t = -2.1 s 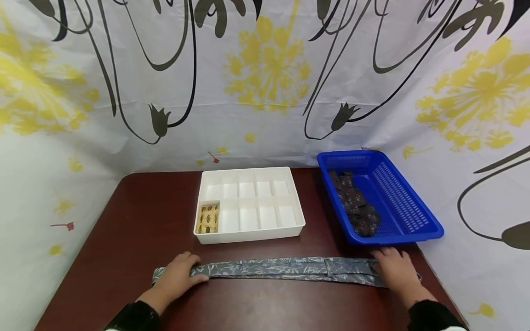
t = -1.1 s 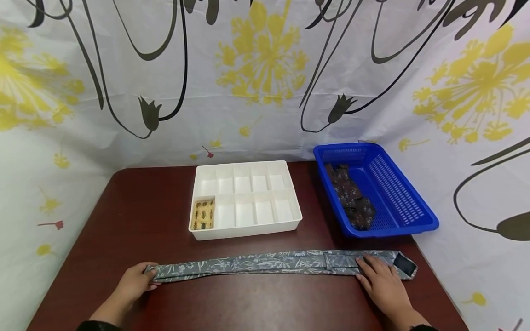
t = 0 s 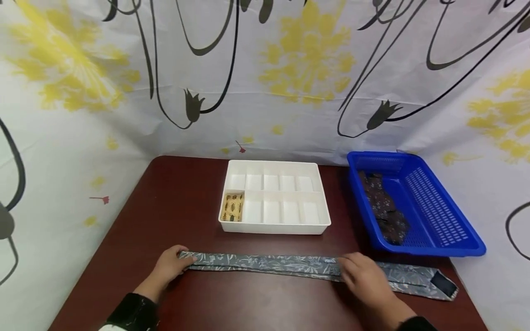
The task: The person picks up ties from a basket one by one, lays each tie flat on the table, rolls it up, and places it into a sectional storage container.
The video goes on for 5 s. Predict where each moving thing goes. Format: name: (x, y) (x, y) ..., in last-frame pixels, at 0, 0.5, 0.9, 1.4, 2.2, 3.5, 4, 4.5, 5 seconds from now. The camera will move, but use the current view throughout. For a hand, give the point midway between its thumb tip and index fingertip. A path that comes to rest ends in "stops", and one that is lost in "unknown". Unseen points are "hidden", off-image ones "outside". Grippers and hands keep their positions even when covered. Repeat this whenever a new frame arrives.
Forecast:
gray leaf-patterned tie: (313, 267) (318, 267) (318, 268) (316, 268) (320, 268) (324, 269) (330, 270) stops
left hand: (192, 256) (193, 253) (193, 250) (197, 248) (213, 257) (229, 256) (239, 262) (235, 262) (229, 263)
right hand: (342, 265) (255, 263) (229, 260) (214, 258) (216, 250) (232, 257) (240, 262) (241, 259) (235, 261)

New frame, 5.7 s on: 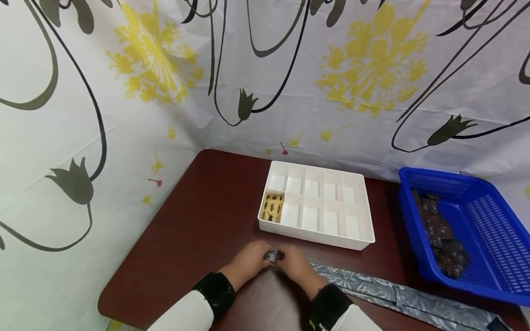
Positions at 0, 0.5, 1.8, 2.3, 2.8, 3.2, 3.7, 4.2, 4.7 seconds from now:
gray leaf-patterned tie: (374, 290) (374, 289) (375, 288) (374, 288) (370, 286) (369, 286) (367, 284) (366, 283) (363, 282)

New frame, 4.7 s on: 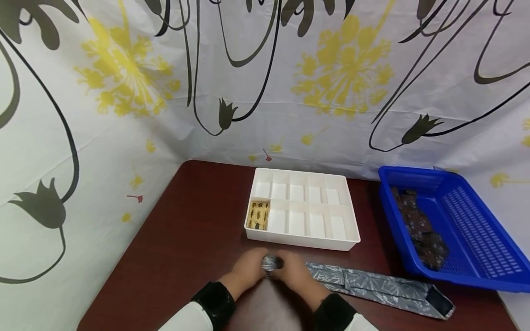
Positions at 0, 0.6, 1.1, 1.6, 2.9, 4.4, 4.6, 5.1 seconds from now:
gray leaf-patterned tie: (352, 282) (350, 281) (349, 281) (348, 281) (343, 278) stops
left hand: (268, 269) (271, 269) (273, 267) (273, 271) (274, 267) (281, 267) stops
right hand: (274, 268) (276, 268) (276, 267) (279, 270) (279, 267) (283, 267) stops

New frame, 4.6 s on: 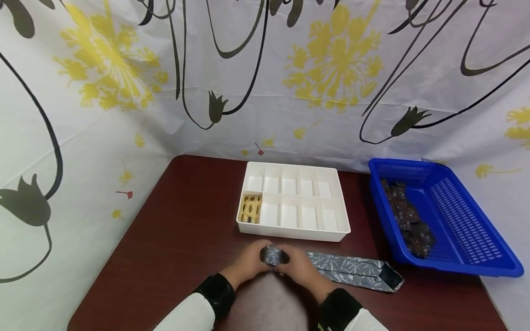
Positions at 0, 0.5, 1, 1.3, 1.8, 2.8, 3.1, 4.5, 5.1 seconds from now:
right hand: (277, 261) (278, 261) (279, 260) (279, 261) (280, 259) (282, 260) (283, 259) (284, 260) (288, 258)

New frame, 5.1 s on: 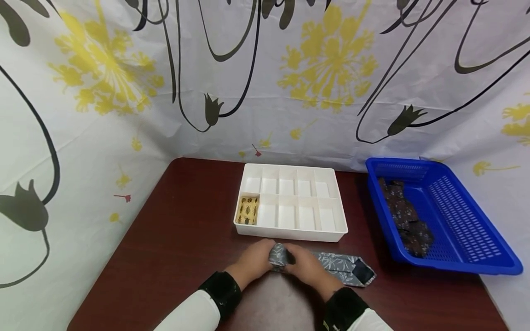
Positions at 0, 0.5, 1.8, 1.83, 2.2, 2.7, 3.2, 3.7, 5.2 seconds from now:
gray leaf-patterned tie: (325, 261) (326, 263) (285, 259) (284, 259) (281, 257) (289, 257) (285, 257) stops

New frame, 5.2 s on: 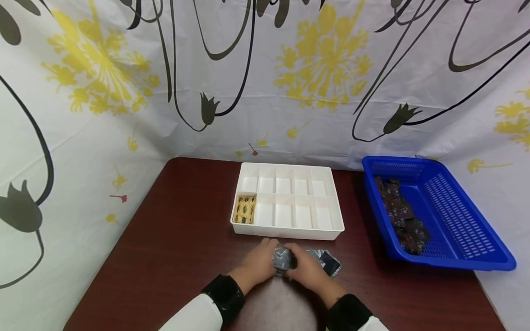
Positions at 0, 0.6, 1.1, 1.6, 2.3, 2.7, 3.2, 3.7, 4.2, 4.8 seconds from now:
gray leaf-patterned tie: (282, 259) (282, 259) (288, 258) (284, 256) (288, 259) (285, 259) (292, 260) stops
right hand: (288, 261) (289, 261) (289, 258) (289, 258) (290, 262) (291, 260) (293, 259) (296, 261) stops

